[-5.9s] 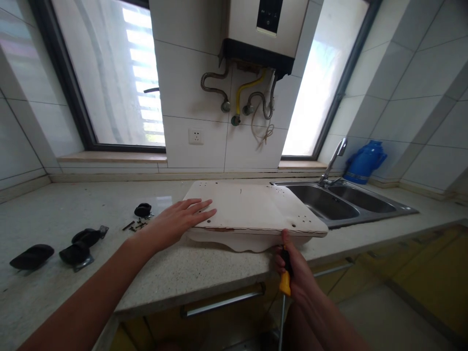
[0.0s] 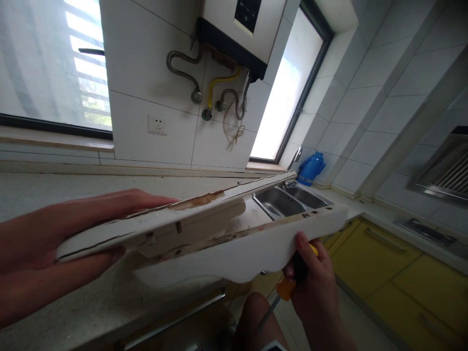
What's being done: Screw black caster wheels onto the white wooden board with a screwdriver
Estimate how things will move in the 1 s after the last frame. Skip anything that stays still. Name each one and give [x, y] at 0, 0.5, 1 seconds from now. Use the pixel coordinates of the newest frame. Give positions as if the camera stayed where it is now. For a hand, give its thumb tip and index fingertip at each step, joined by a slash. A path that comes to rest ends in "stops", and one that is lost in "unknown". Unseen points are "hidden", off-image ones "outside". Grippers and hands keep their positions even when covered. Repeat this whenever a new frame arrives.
scalloped white side panel: [245, 253] [294, 290] [301, 307]
right hand: [297, 231]/[295, 246] [337, 278]/[326, 260] [354, 264]/[344, 263]

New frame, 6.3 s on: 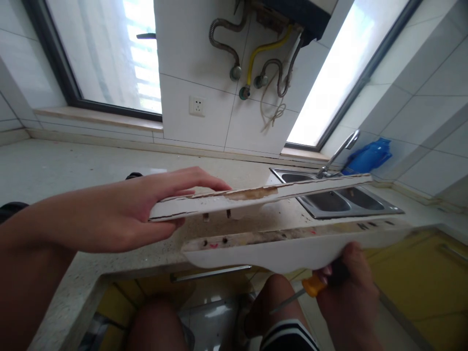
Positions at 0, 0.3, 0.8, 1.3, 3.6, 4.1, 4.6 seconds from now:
yellow and black screwdriver: [314, 285] [312, 289] [316, 298] [316, 298] [313, 276] stops
white wooden board: [260, 194] [271, 206] [274, 210] [271, 210] hidden hidden hidden
scalloped white side panel: [296, 250] [287, 253] [286, 260] [285, 260] [269, 237] [268, 238] [274, 239]
left hand: [186, 226]/[231, 185] [192, 247]/[240, 206] [189, 259]/[241, 211] [193, 254]/[242, 213] unknown
right hand: [347, 244]/[341, 251] [346, 242]/[336, 245] [346, 245]/[333, 247] [344, 246]/[334, 250] [343, 223]/[332, 237] [341, 225]/[328, 244] [340, 225]/[326, 235]

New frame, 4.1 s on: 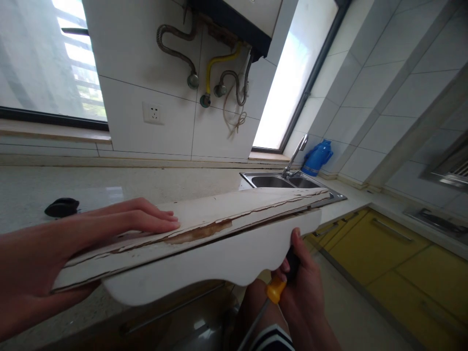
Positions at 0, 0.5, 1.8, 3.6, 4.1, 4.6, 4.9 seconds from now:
yellow and black screwdriver: [276, 289] [275, 285] [271, 295] hidden [270, 331] [264, 331] [268, 335]
scalloped white side panel: [223, 259] [232, 257] [241, 265] [223, 256] stops
small dark screw: hidden hidden hidden hidden hidden [176, 199] [274, 219]
right hand: [293, 228]/[289, 246] [294, 227]/[287, 236] [285, 240]/[286, 258] unknown

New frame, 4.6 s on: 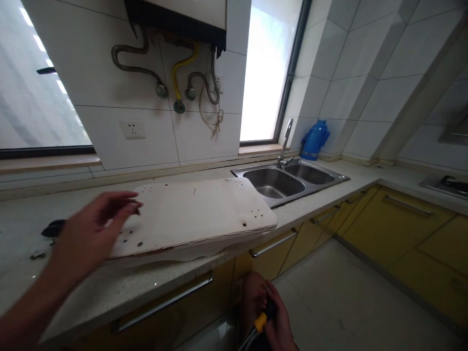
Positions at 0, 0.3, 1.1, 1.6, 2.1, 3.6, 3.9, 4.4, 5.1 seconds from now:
yellow and black screwdriver: [260, 322] [264, 325] [258, 323] [258, 327] [318, 279] [244, 209] [229, 204] [233, 203] [228, 207]
white wooden board: [194, 213] [194, 213] [194, 213] [194, 213] [194, 213] [185, 214] [182, 216] stops
scalloped white side panel: [186, 254] [186, 254] [186, 254] [186, 254] [186, 254] [178, 254] [178, 257] stops
small dark screw: [137, 209] [238, 215] [244, 224] [244, 224] [244, 224] [227, 235] stops
left hand: [150, 211]/[150, 202] [239, 212]/[237, 211] [238, 233]/[247, 222] [243, 237]/[250, 226] [241, 283]/[238, 273] [231, 235]/[226, 237] [228, 236]/[223, 238] stops
right hand: [270, 285]/[265, 284] [272, 286]/[267, 286] [266, 284]/[260, 284] [265, 283]/[259, 285] [334, 241]/[328, 240] [240, 165]/[244, 170] [221, 181]/[227, 180] [220, 177]/[225, 181] [215, 193]/[199, 176]

